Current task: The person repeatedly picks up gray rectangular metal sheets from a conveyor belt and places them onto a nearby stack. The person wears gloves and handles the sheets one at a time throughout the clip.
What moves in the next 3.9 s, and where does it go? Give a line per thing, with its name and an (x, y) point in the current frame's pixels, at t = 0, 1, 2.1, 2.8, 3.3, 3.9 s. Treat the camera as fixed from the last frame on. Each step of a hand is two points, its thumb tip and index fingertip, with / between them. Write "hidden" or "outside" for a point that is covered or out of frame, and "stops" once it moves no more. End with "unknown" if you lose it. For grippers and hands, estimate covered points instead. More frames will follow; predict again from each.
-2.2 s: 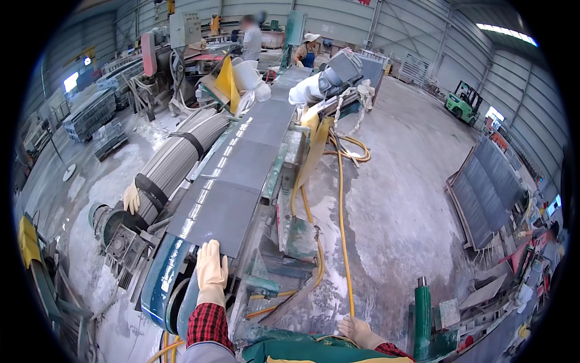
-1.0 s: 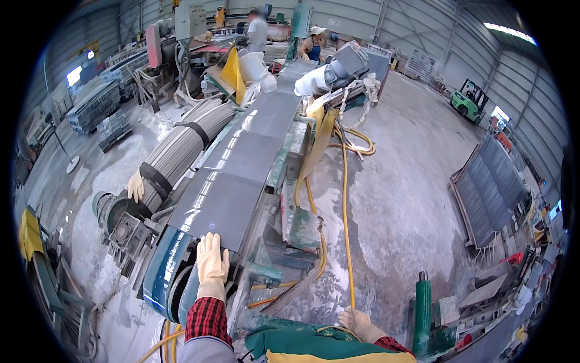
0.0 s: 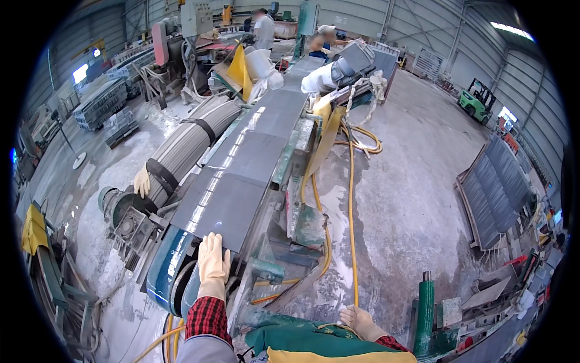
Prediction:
gray rectangular sheet: (220, 208) (220, 208) (220, 208) (220, 208) (220, 208) (213, 226)
left hand: (226, 251)/(218, 236) (223, 257)/(217, 241) (219, 264)/(213, 248) (216, 267)/(210, 252) (208, 268)/(204, 253) (178, 253)/(190, 250)
right hand: (353, 307)/(347, 308) (351, 307)/(344, 308) (348, 305)/(341, 307) (365, 315)/(358, 315) (370, 337)/(364, 335) (372, 336)/(366, 335)

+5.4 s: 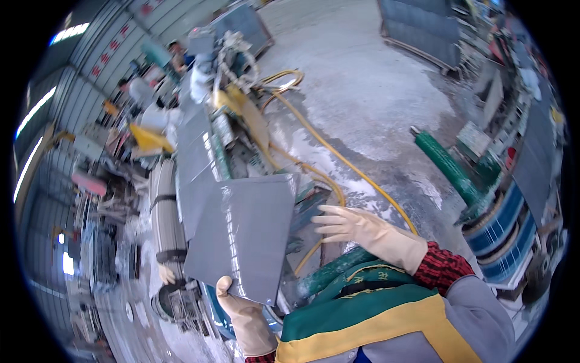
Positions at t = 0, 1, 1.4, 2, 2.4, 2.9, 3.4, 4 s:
gray rectangular sheet: (243, 236) (522, 241) (525, 227) (527, 217) (529, 217) (524, 209) stops
left hand: (231, 281)/(236, 256) (478, 233)/(480, 231) (486, 216)/(488, 214) (489, 206)/(492, 204) (486, 202)/(486, 202) (394, 189)/(390, 190) (235, 253)/(229, 254) (231, 262)/(217, 259)
right hand: (351, 213)/(325, 211) (491, 273)/(490, 266) (489, 262)/(495, 253) (496, 252)/(497, 249) (508, 246)/(493, 251) (499, 248)/(491, 251) (501, 232)/(489, 229) (434, 199)/(422, 200)

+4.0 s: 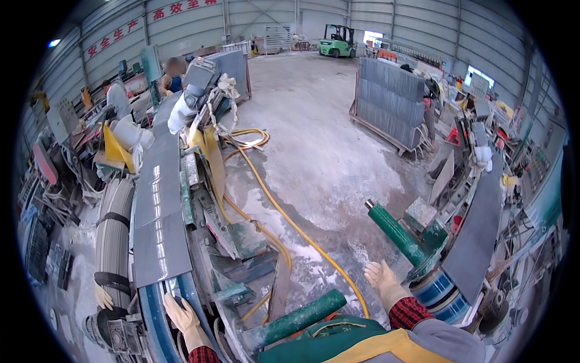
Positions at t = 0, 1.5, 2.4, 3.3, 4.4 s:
left hand: (181, 301)/(166, 293) (182, 293)/(172, 287) (187, 296)/(174, 291) (187, 301)/(173, 294) (191, 304)/(183, 294)
right hand: (385, 262)/(373, 264) (324, 259)/(318, 265) (355, 263)/(348, 269) (349, 266)/(343, 272) (346, 266)/(341, 272)

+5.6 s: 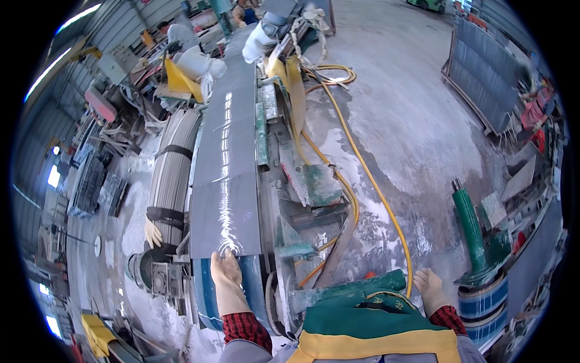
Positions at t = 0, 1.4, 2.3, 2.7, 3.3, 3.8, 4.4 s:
gray rectangular sheet: (225, 216) (389, 257) (500, 331) (505, 322) (507, 314) (506, 312) (505, 308)
left hand: (214, 255)/(225, 251) (311, 293)/(334, 258) (485, 299)/(482, 297) (488, 289)/(486, 288) (490, 286)/(489, 284) (490, 283)/(488, 285) (478, 284)/(471, 286)
right hand: (430, 268)/(422, 269) (443, 248)/(412, 234) (471, 344)/(470, 338) (478, 336)/(478, 330) (476, 330)/(476, 325) (474, 327)/(474, 323) (473, 325)/(473, 321)

